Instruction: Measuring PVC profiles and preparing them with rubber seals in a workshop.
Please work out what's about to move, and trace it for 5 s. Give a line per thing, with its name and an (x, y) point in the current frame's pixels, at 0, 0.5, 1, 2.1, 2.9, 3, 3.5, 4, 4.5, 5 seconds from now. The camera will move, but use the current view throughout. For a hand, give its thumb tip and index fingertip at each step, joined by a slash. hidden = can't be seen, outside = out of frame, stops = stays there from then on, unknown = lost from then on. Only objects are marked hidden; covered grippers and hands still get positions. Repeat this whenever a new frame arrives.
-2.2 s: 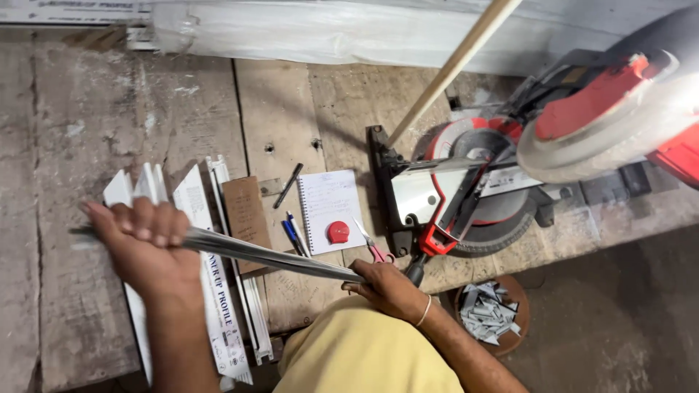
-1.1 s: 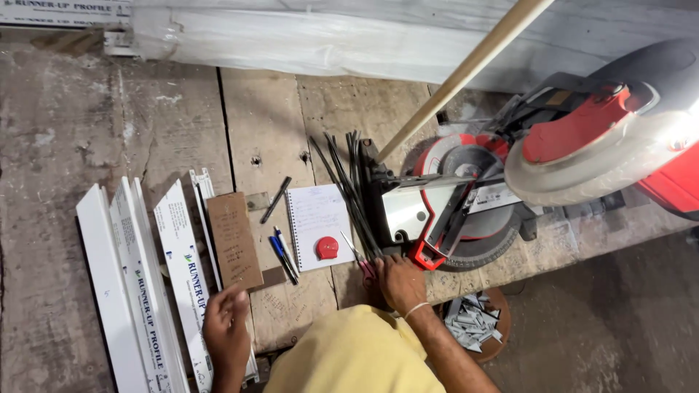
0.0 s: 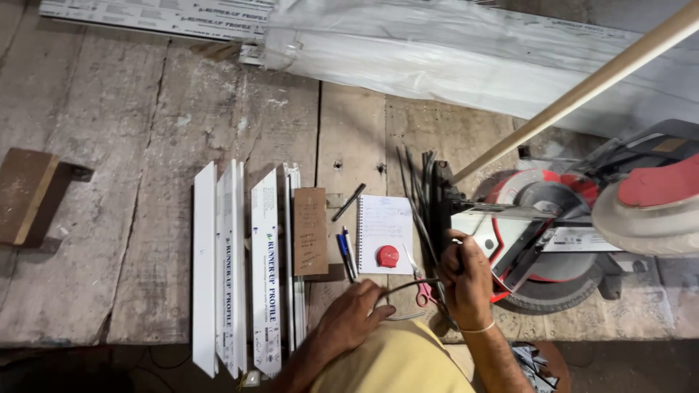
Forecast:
mitred white PVC profile with printed film: (266, 273) (266, 273) (266, 273) (237, 216) (269, 211) (271, 211) (269, 207) (276, 207) (264, 211) (258, 225)
single dark rubber seal strip: (415, 283) (429, 243) (418, 242) (400, 271) (418, 281) (419, 281) (417, 283) (417, 286) (412, 271) (441, 255)
right hand: (472, 239)/(448, 236) (427, 258)/(406, 260) (412, 262)/(391, 262) (399, 277)/(400, 267) (434, 286)/(426, 280) (432, 288)/(426, 281) (431, 289)/(425, 284) (417, 303)/(412, 276) (416, 295)/(423, 277) (388, 283)/(398, 251)

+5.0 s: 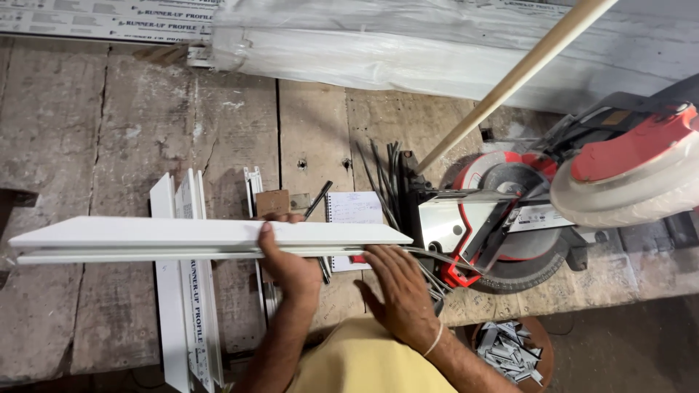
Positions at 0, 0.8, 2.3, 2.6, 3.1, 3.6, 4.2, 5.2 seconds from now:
mitred white PVC profile with printed film: (216, 238) (245, 244) (286, 256) (240, 260) (256, 245) (266, 241) (250, 238) (325, 224)
single dark rubber seal strip: (410, 251) (357, 248) (359, 252) (365, 248) (353, 243) (343, 243) (341, 243) hidden
left hand: (270, 226)/(277, 218) (304, 231)/(294, 217) (316, 244)/(311, 220) (295, 246)/(289, 222) (296, 234)/(292, 212) (297, 230)/(305, 205) (287, 226)/(286, 207) (330, 247)/(330, 211)
right hand: (359, 284)/(366, 251) (349, 291)/(342, 264) (370, 290)/(371, 279) (378, 282)/(382, 271) (365, 282)/(371, 268) (362, 281)/(368, 265) (369, 279)/(374, 270) (390, 250)/(390, 248)

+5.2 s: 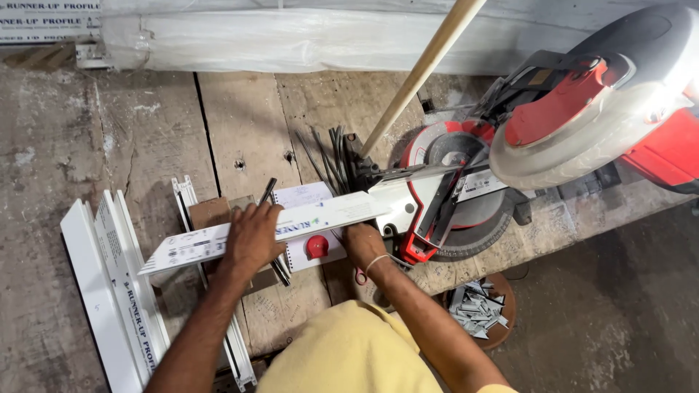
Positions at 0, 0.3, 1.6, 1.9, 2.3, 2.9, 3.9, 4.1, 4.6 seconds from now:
single dark rubber seal strip: hidden (338, 234) (371, 279) (414, 252) (406, 213) (402, 206) (437, 219) (408, 204) (376, 206)
left hand: (283, 249)/(277, 212) (311, 250)/(296, 209) (342, 287)/(338, 285) (325, 257)/(312, 219) (294, 233)/(293, 197) stops
right hand: (347, 238)/(348, 236) (348, 248)/(343, 240) (354, 287)/(349, 276) (394, 240)/(393, 234) (400, 207)/(401, 203) (395, 205)/(394, 199) (379, 230)/(382, 218) (339, 250)/(340, 236) (358, 239)/(362, 227)

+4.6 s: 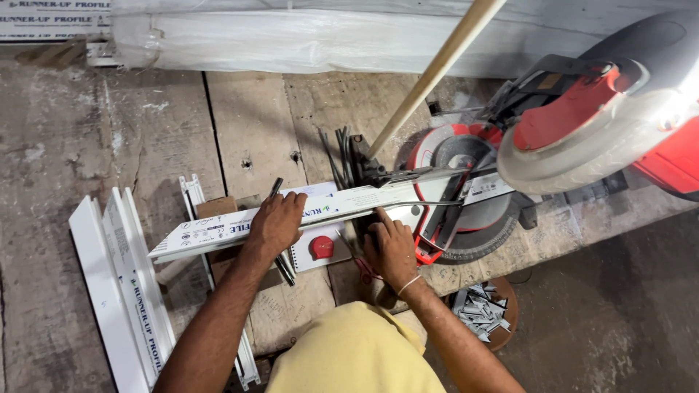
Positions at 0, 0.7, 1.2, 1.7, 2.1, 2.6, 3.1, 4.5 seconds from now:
mitred white PVC profile with printed film: (282, 218) (278, 219) (286, 218) (285, 218) (283, 219) (281, 219) (279, 219) (162, 105)
single dark rubber seal strip: (382, 207) (349, 217) (318, 224) (312, 224) (311, 226) (309, 226) (317, 223) hidden
left hand: (296, 232)/(296, 201) (290, 220)/(296, 204) (292, 216)/(295, 205) (292, 215)/(296, 204) (292, 215)/(296, 204) (290, 216)/(294, 206) (294, 221)/(300, 200) (237, 141)/(196, 109)
right hand: (364, 240)/(368, 228) (354, 244)/(358, 236) (322, 255)/(328, 244) (318, 260)/(323, 248) (321, 258)/(326, 248) (322, 256)/(327, 249) (324, 254)/(331, 248) (350, 271)/(352, 267)

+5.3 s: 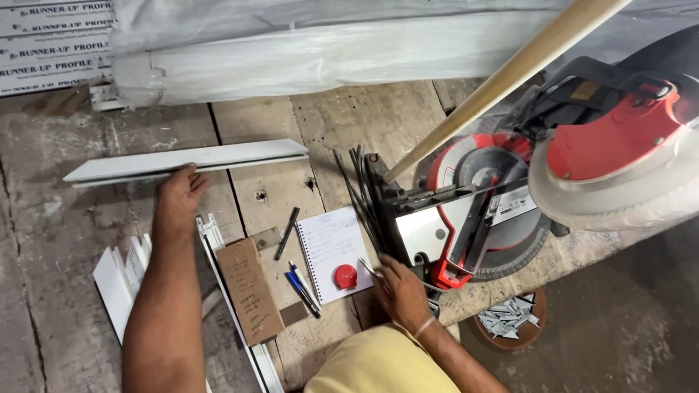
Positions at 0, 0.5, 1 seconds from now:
mitred white grooved PVC profile: (232, 311) (240, 323) (239, 338)
left hand: (191, 163)/(192, 164) (236, 306)/(224, 304) (220, 330)/(214, 320)
right hand: (377, 283)/(377, 272) (372, 237)/(370, 230) (387, 282)/(384, 280)

